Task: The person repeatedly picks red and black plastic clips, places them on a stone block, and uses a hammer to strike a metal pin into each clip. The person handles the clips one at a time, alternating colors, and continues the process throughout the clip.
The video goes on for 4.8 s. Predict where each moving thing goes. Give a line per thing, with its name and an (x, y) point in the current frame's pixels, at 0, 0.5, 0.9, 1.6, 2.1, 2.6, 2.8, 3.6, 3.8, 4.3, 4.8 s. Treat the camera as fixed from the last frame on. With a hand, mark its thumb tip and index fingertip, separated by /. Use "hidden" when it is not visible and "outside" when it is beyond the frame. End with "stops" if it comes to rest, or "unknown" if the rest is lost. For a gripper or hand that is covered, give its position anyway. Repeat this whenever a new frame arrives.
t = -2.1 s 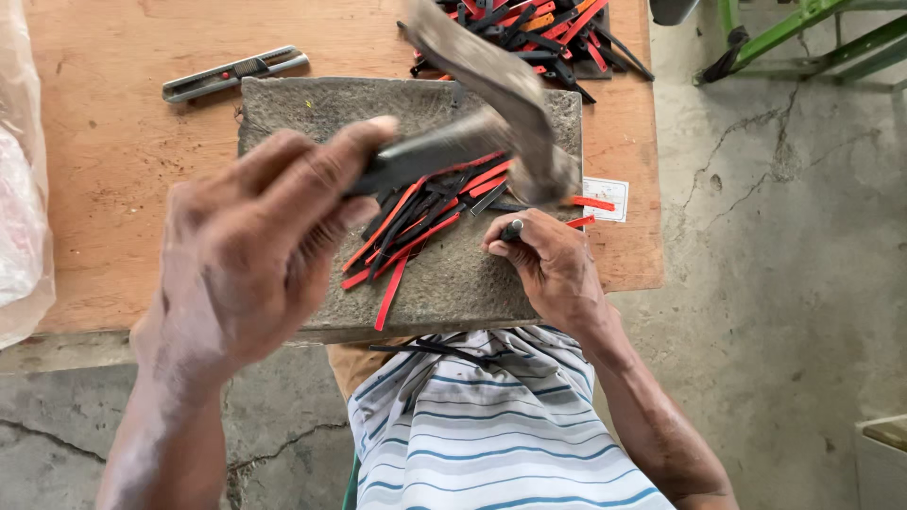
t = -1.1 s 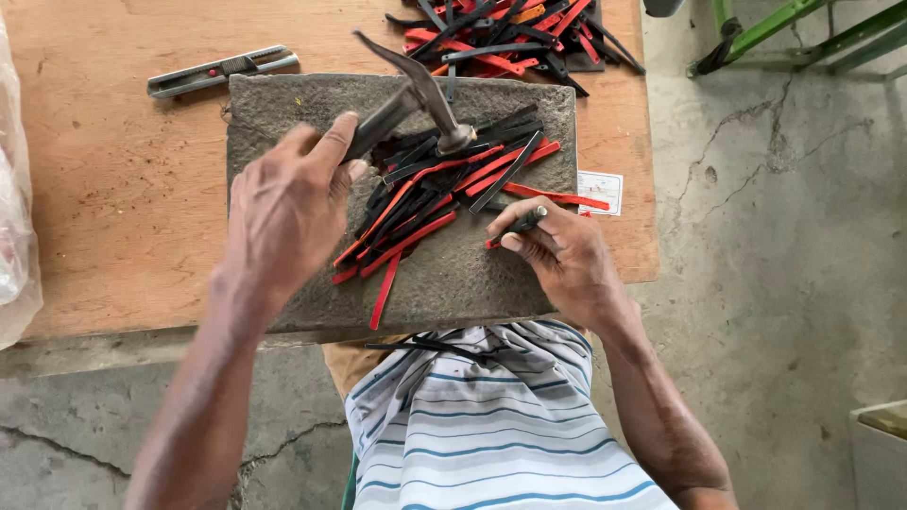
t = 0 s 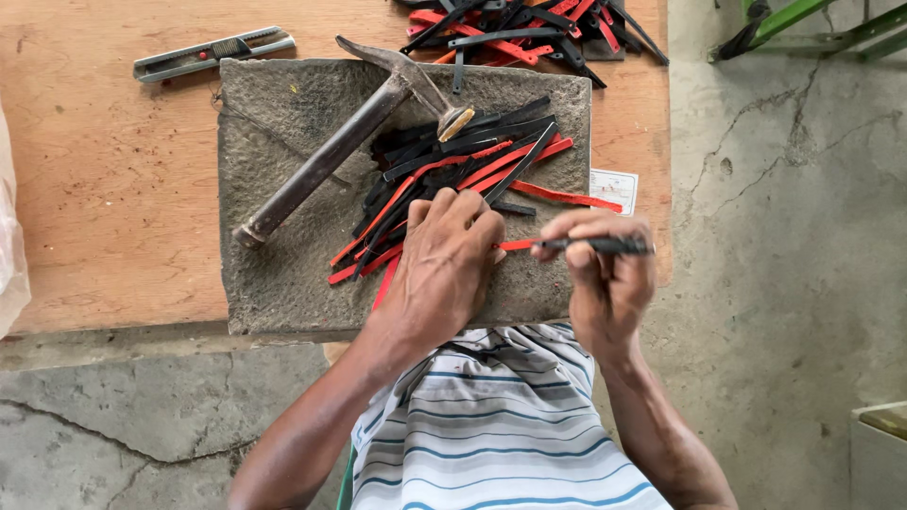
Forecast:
black-handled metal punch: (595, 245) (576, 261) (596, 249) (569, 244) (548, 240) (546, 223) (553, 229) (561, 213) (557, 218) (548, 237) (541, 241)
red strip: (520, 245) (513, 65) (470, 78) stops
black strip: (520, 164) (520, 164) (539, 187) (508, 247) (502, 240) (506, 235) (509, 236) (517, 224) (517, 240) (506, 248) (504, 253)
left hand: (499, 252)/(497, 243) (478, 167)/(473, 157) (488, 216)/(477, 202) (475, 159)/(507, 73) (495, 251)/(498, 183) (479, 273)/(490, 222) (485, 276)/(493, 236) (503, 250)/(505, 228) (505, 248)/(500, 242) (491, 260)/(487, 244) (474, 265)/(474, 235)
right hand: (576, 254)/(581, 235) (549, 272)/(557, 255) (574, 256)/(577, 238) (541, 254)/(549, 240) (522, 250)/(530, 234) (519, 229)/(529, 218) (523, 238)/(532, 223) (528, 218)/(540, 209) (532, 226)/(540, 216) (520, 247)/(528, 235) (515, 250)/(520, 236)

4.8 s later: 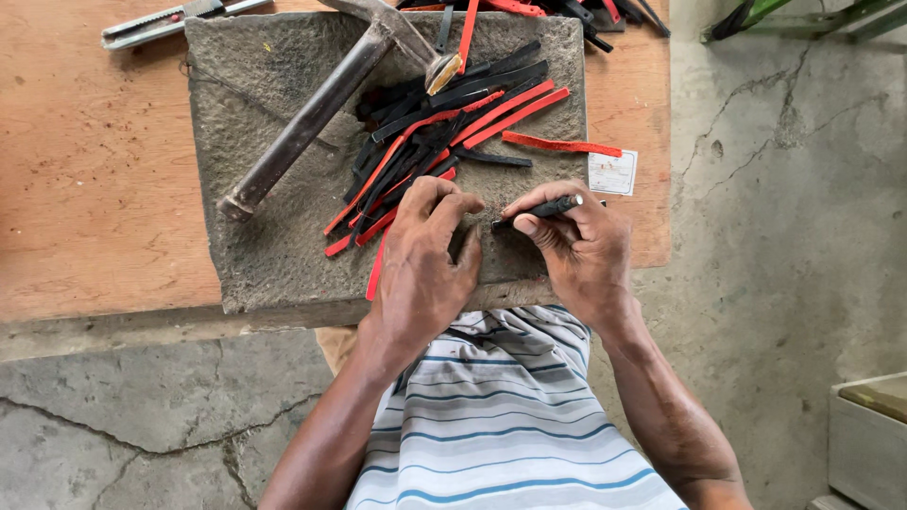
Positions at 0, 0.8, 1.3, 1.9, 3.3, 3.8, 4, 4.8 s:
metal hammer: (325, 98) (325, 98) (325, 98) (328, 90) (433, 104) (425, 139) (392, 132) (376, 99)
black-handled metal punch: (544, 210) (537, 212) (538, 213) (513, 214) (504, 205) (507, 210) stops
black strip: (505, 225) (502, 227) (499, 231) hidden (591, 204) (592, 207) stops
left hand: (475, 236)/(475, 204) (493, 238)/(492, 216) (418, 207)/(419, 199) (342, 119)/(293, 109) (309, 174)/(392, 88) (339, 188)/(388, 128) (325, 192)/(376, 119) (363, 147)/(372, 69)
right hand: (517, 220)/(523, 206) (514, 220)/(518, 208) (510, 222)/(516, 213) (492, 228)/(496, 216) (486, 223)/(491, 214) (490, 228)/(492, 218) (493, 229)/(492, 221) (489, 235)/(489, 221)

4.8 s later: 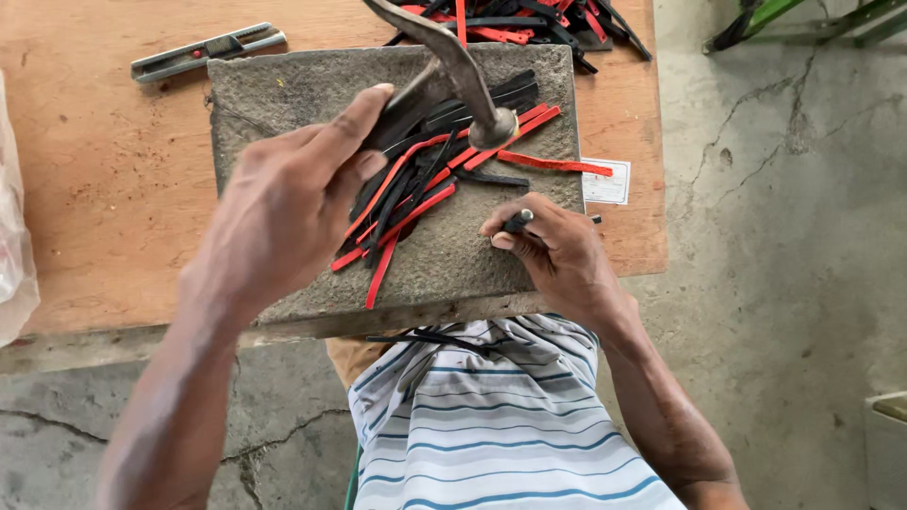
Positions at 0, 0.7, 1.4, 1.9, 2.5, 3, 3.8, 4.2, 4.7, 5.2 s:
black-handled metal punch: (516, 222) (538, 225) (585, 202) (576, 213) (632, 192) (673, 193) (629, 197) (678, 200) (557, 213) (549, 209)
black strip: (594, 220) (501, 234) (535, 233) (523, 254) (567, 206) (605, 193) (563, 212) (551, 219) (512, 223) (502, 224)
left hand: (378, 163)/(386, 94) (496, 240)/(497, 223) (507, 246)/(508, 227) (527, 215)/(545, 174) (512, 264)/(523, 210) (589, 236)/(552, 171) (519, 238)/(531, 209) (505, 239)/(506, 218) (501, 233)/(499, 209) (480, 257)/(487, 229)
right hand: (496, 243)/(495, 230) (508, 237)/(525, 223) (558, 214)/(566, 198) (536, 236)/(549, 221) (595, 182)/(614, 183) (632, 170)/(655, 188) (592, 194)/(608, 194) (649, 199)/(665, 190) (529, 220)/(536, 206) (516, 220)/(521, 205)

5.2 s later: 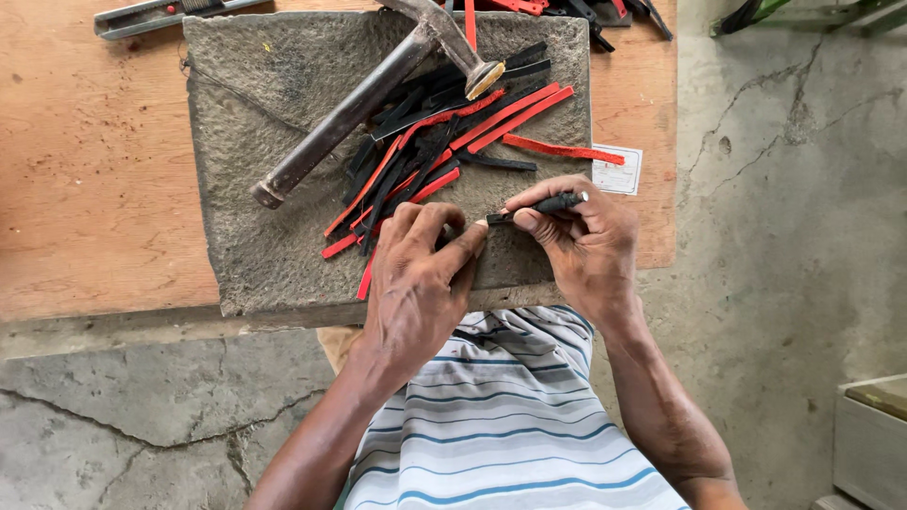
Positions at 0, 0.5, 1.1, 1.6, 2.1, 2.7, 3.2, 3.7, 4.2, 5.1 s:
metal hammer: (366, 99) (366, 99) (366, 99) (354, 98) (417, 181) (422, 116) (380, 114) (399, 131) stops
black-handled metal punch: (553, 204) (546, 202) (523, 214) (513, 209) (502, 207) (507, 206) (505, 210) (525, 212) (555, 187) (634, 223)
black strip: (502, 220) (498, 217) (492, 223) hidden hidden (597, 218) (593, 213) (494, 223) (511, 222) outside
left hand: (477, 254)/(485, 224) (476, 256)/(485, 224) (371, 153)/(325, 125) (340, 141)/(326, 126) (363, 174)/(405, 101) (310, 171)/(374, 87) (335, 169)/(354, 91) (462, 212)/(467, 202) (480, 225)/(483, 215) (459, 19)/outside
right hand: (517, 215)/(523, 199) (510, 213)/(516, 198) (498, 224)/(500, 213) (489, 225)/(491, 212) (488, 219)/(487, 212) (487, 224)/(493, 214) (486, 227)/(488, 217) (504, 226)/(499, 208) (521, 195)/(532, 187) (614, 233)/(619, 210)

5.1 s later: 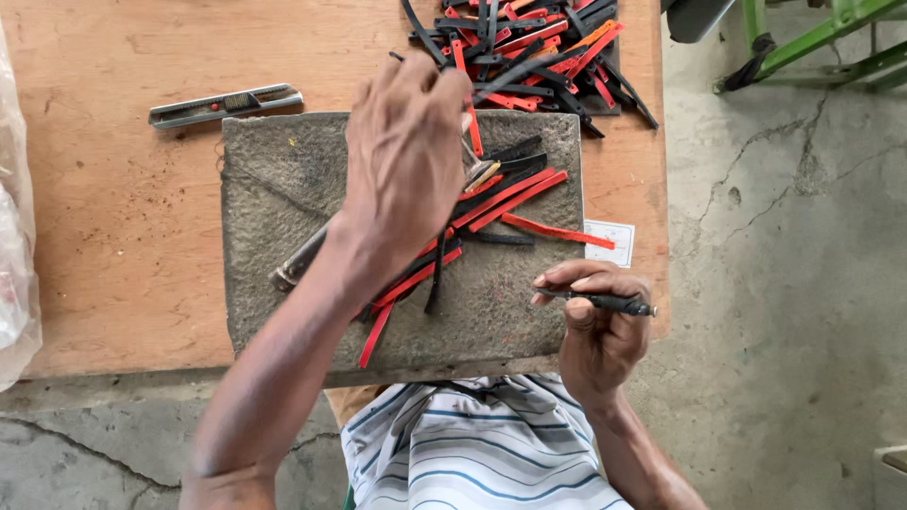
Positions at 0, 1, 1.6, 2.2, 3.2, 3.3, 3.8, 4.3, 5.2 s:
black-handled metal punch: (598, 300) (583, 287) (591, 272) (623, 268) (611, 268) (613, 266) (624, 271) (607, 264) (554, 280)
red strip: (469, 106) (493, 43) (483, 43) (483, 43) hidden hidden hidden hidden hidden
black strip: (499, 238) (499, 238) (499, 238) (499, 238) (501, 247) (501, 248) (522, 282) (524, 286) (509, 285)
red strip: (519, 200) (519, 200) (519, 200) (543, 236) (528, 225) (516, 218) stops
left hand: (441, 123)/(454, 102) (436, 69)/(444, 70) (511, 123)/(537, 111) (480, 260)/(482, 245) (491, 260)/(487, 254) (487, 255)/(473, 256) (495, 276)/(502, 253) (500, 293)/(505, 259) (492, 297)/(496, 276)
right hand: (579, 310)/(586, 287) (551, 295)/(562, 276) (564, 278)/(573, 264) (606, 269)/(607, 256) (599, 266)/(598, 256) (600, 266)/(598, 253) (614, 270)/(607, 260) (583, 266)/(587, 254) (520, 288)/(529, 277)

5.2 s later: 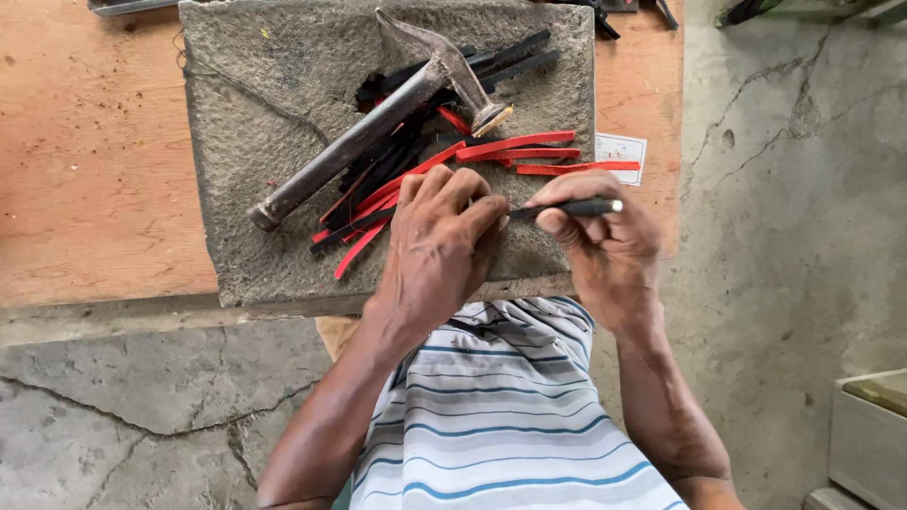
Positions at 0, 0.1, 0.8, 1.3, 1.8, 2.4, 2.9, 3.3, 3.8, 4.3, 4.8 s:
metal hammer: (371, 127) (371, 127) (371, 127) (371, 127) (371, 127) (366, 118) (425, 151) (321, 21) (428, 193) (373, 103) (373, 103)
black-handled metal punch: (574, 208) (561, 207) (552, 199) (537, 200) (541, 202) (524, 203) (513, 201) (511, 205) (501, 218) (527, 204) (563, 191)
black strip: (522, 215) (513, 215) (503, 214) (496, 212) (498, 218) (493, 222) (549, 219) (598, 216) (595, 223) (493, 221) (511, 222)
left hand: (502, 229)/(508, 205) (501, 230)/(505, 201) (481, 237)/(487, 216) (453, 204)/(457, 186) (378, 165)/(372, 151) (365, 142)/(335, 124) (373, 185)/(347, 157) (273, 147)/(292, 41) (345, 189)/(420, 119) (432, 170)/(437, 156) (470, 216)/(477, 193)
right hand: (536, 217)/(545, 206) (524, 215)/(532, 201) (517, 212)/(525, 197) (504, 213)/(513, 198) (507, 213)/(511, 201) (496, 217)/(499, 204) (489, 215)/(488, 213) (488, 221)/(490, 215) (484, 225)/(484, 218) (497, 214)/(503, 207) (539, 200)/(544, 189)

